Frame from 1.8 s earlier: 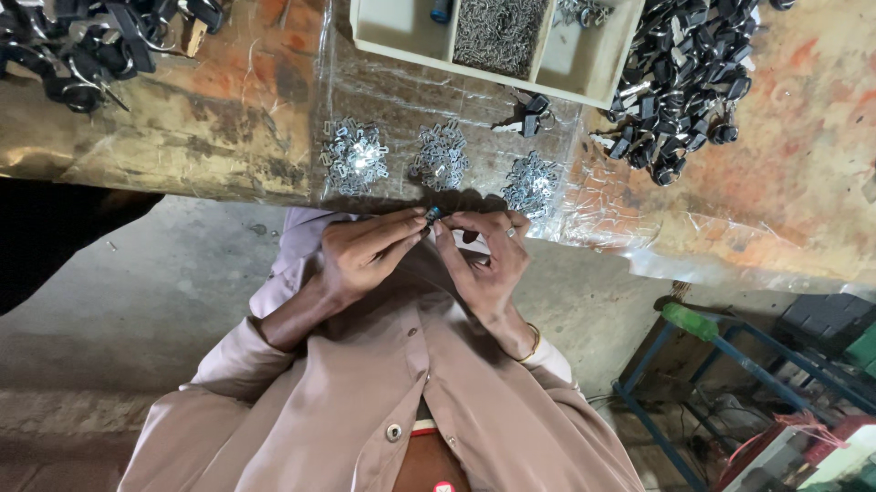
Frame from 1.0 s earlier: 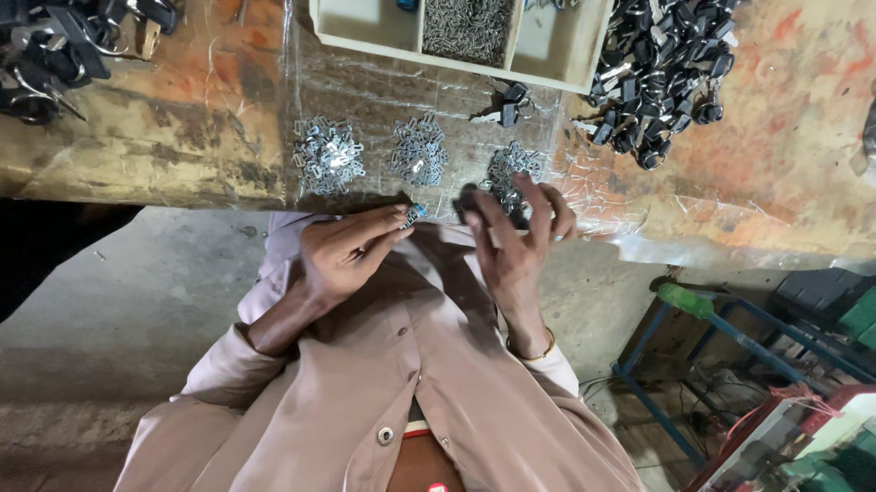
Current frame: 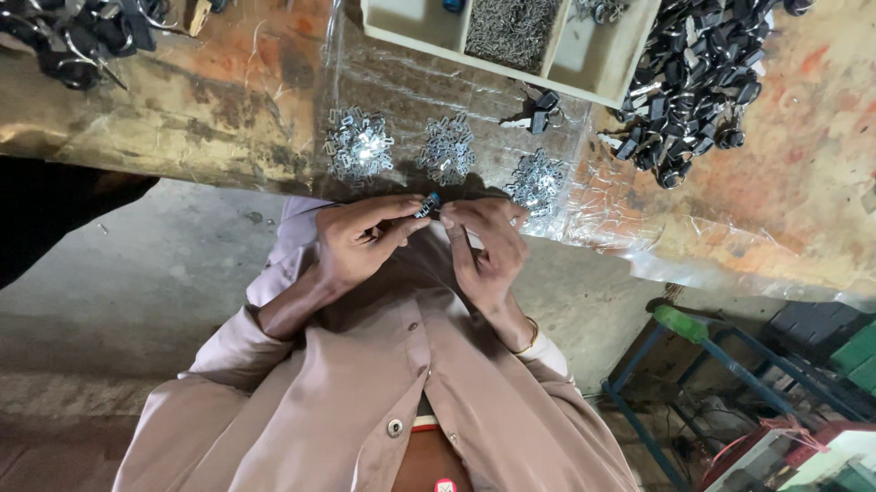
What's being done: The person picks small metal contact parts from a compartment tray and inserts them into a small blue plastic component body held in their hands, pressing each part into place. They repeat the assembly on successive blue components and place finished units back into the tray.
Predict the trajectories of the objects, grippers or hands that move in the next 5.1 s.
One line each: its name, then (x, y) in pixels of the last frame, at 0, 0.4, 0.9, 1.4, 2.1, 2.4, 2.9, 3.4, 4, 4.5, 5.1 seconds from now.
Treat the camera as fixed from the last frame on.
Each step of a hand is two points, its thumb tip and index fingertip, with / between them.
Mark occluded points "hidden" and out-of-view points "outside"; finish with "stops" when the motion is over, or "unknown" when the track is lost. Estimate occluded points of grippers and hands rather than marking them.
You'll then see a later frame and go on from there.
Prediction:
blue-tipped lock cylinder: (427, 206) (426, 211) (370, 202) (422, 210) (431, 215) (435, 221) (421, 208) (420, 205) (408, 204) (393, 201) (405, 200)
left hand: (416, 222)/(414, 202) (411, 225)/(410, 208) (365, 219)/(356, 201) (412, 224)/(406, 204) (413, 233)/(419, 219) (421, 233)/(421, 217) (411, 224)/(406, 204) (412, 221)/(404, 202) (398, 219)/(394, 204) (388, 216)/(376, 199) (394, 215)/(388, 195)
right hand: (445, 218)/(453, 209) (435, 223)/(446, 213) (398, 217)/(416, 180) (461, 221)/(470, 211) (436, 236)/(445, 220) (482, 226)/(496, 210) (478, 236)/(488, 223) (445, 223)/(448, 216) (418, 220)/(420, 197) (410, 226)/(428, 188) (424, 219)/(427, 212)

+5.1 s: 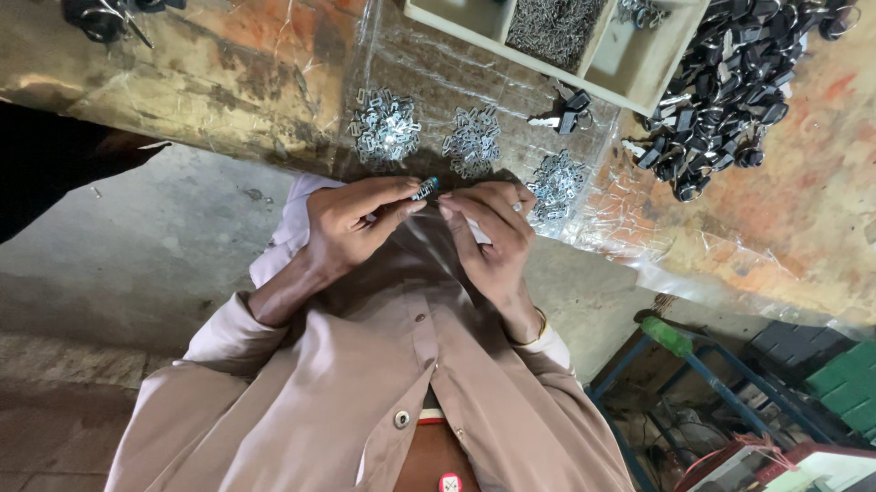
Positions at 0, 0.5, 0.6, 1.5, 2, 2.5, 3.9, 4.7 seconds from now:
blue-tipped lock cylinder: (426, 189) (424, 188) (414, 187) (423, 184) (436, 196) (451, 208) hidden hidden
black-headed keys on a ring: (565, 112) (565, 112) (565, 112) (565, 112) (565, 112) (598, 168) hidden hidden
left hand: (413, 203)/(410, 182) (407, 202)/(409, 187) (401, 200)/(399, 183) (409, 201)/(408, 183) (439, 237)/(445, 221) (439, 217)/(443, 196) (449, 490)/outside (554, 13)/outside
right hand: (444, 210)/(448, 203) (427, 209)/(434, 195) (429, 205)/(427, 186) (429, 202)/(440, 190) (440, 239)/(452, 212) (579, 172)/(614, 157) unknown

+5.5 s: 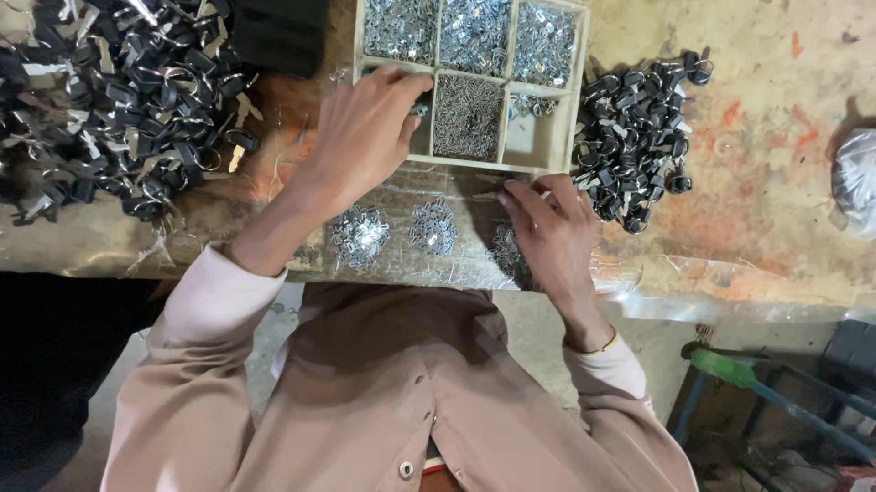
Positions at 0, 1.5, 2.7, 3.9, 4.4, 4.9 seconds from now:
blue-tipped lock cylinder: (419, 108) (453, 116) (448, 122) (454, 113) (453, 122) (460, 123)
black-headed keys on a ring: (504, 191) (487, 179) stops
left hand: (410, 117)/(422, 88) (451, 131)/(446, 111) (451, 132)/(443, 112) (447, 129)/(445, 106) (448, 131)/(446, 109) (449, 134)/(448, 116)
right hand: (505, 198)/(512, 184) (468, 121)/(471, 107) (461, 125)/(460, 108) (476, 120)/(478, 107) (468, 120)/(470, 110) (476, 115)/(482, 104)

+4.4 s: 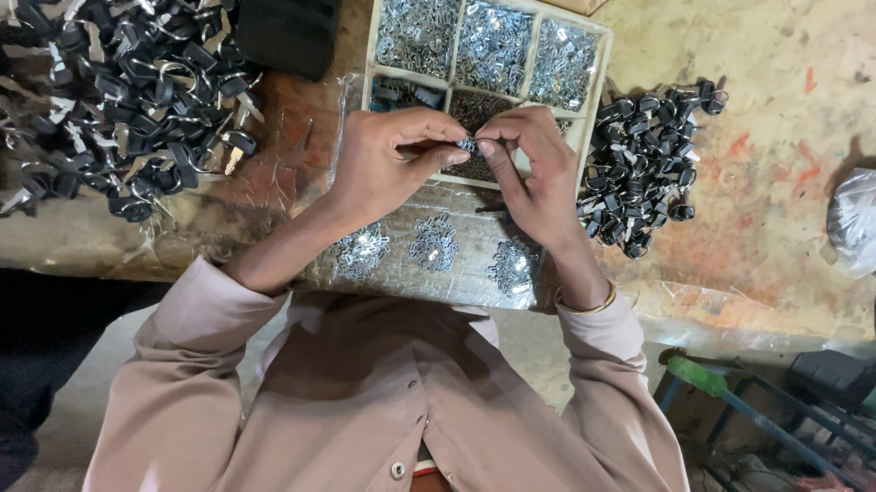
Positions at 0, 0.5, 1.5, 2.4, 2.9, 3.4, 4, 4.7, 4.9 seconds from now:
blue-tipped lock cylinder: (467, 145) (473, 146) (468, 144) (468, 138) (403, 253) (406, 298) (407, 293) (373, 289) (389, 290)
left hand: (461, 153)/(461, 131) (461, 156)/(462, 138) (460, 155)/(456, 138) (457, 145)/(451, 130) (391, 262)/(382, 248) (399, 308)/(394, 292) (400, 305)/(396, 289) (368, 304)/(360, 287) (384, 303)/(375, 285)
right hand: (482, 143)/(486, 134) (490, 138)/(498, 128) (483, 148)/(479, 133) (515, 219)/(518, 209) (443, 305)/(456, 279) (447, 315)/(448, 312) (421, 300)/(432, 290) (399, 305)/(410, 287) (421, 314)/(420, 308)

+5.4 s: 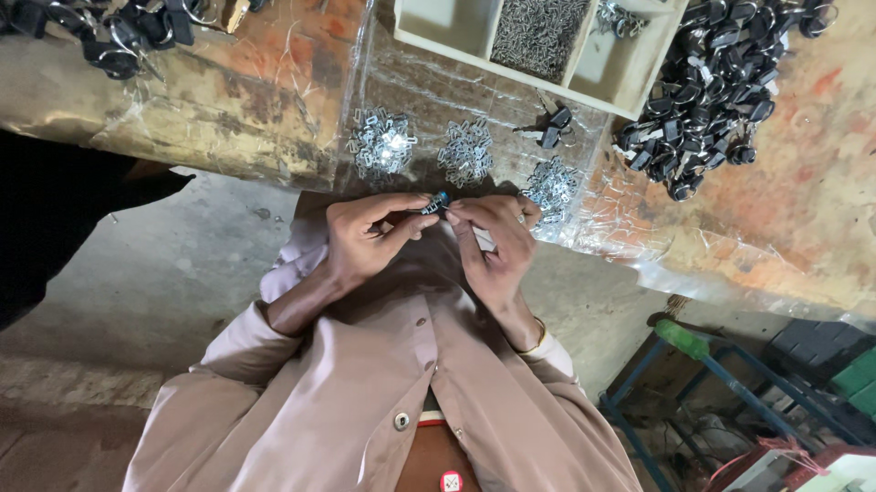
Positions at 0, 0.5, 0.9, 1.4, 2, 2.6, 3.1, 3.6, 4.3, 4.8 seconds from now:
blue-tipped lock cylinder: (435, 204) (431, 209) (424, 206) (440, 209) (459, 230) (432, 209) (432, 207) (412, 208) (426, 208) (440, 208)
left hand: (426, 218)/(424, 195) (422, 221)/(419, 202) (416, 221)/(413, 200) (435, 221)/(430, 200) (445, 243)/(447, 227) (424, 225)/(418, 205) (424, 222)/(418, 201) (405, 222)/(399, 205) (419, 222)/(411, 202) (432, 222)/(429, 201)
right hand: (452, 215)/(460, 209) (437, 221)/(441, 202) (452, 233)/(448, 221) (456, 223)/(467, 214) (461, 248)/(468, 238) (492, 235)/(502, 224) (452, 226)/(455, 216) (419, 224)/(435, 195) (454, 226)/(461, 222) (444, 224)/(468, 211)

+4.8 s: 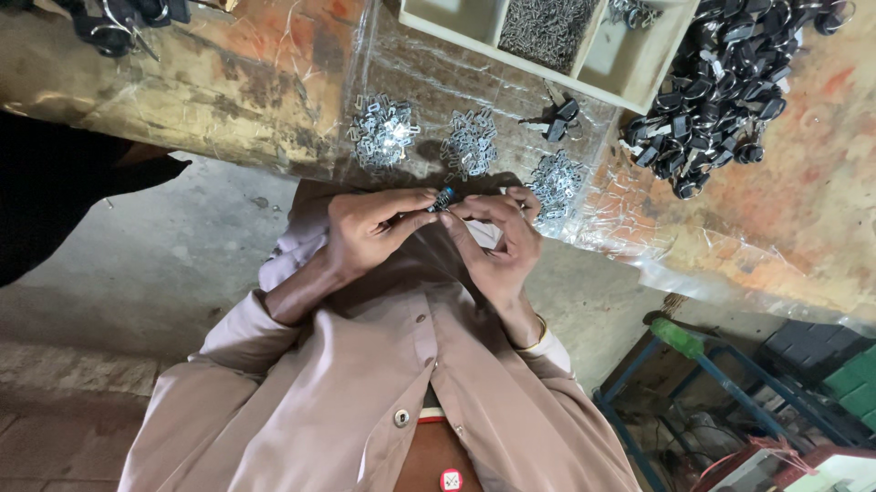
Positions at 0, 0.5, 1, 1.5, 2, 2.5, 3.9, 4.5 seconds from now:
blue-tipped lock cylinder: (442, 200) (425, 197) (432, 196) (442, 199) (446, 217) (437, 219) hidden hidden
black-headed keys on a ring: (557, 119) (557, 119) (557, 119) (557, 119) (557, 119) (577, 109) hidden hidden
left hand: (434, 215)/(431, 193) (415, 209)/(409, 191) (425, 213)/(417, 191) (411, 219)/(424, 203) (428, 229)/(431, 216) (435, 231)/(432, 206) (436, 207)/(434, 188) outside
right hand: (446, 216)/(471, 204) (447, 221)/(453, 199) (443, 218)/(442, 204) (442, 221)/(456, 208) (437, 234)/(453, 200) (559, 145)/(583, 122) outside (687, 136)/(702, 114)

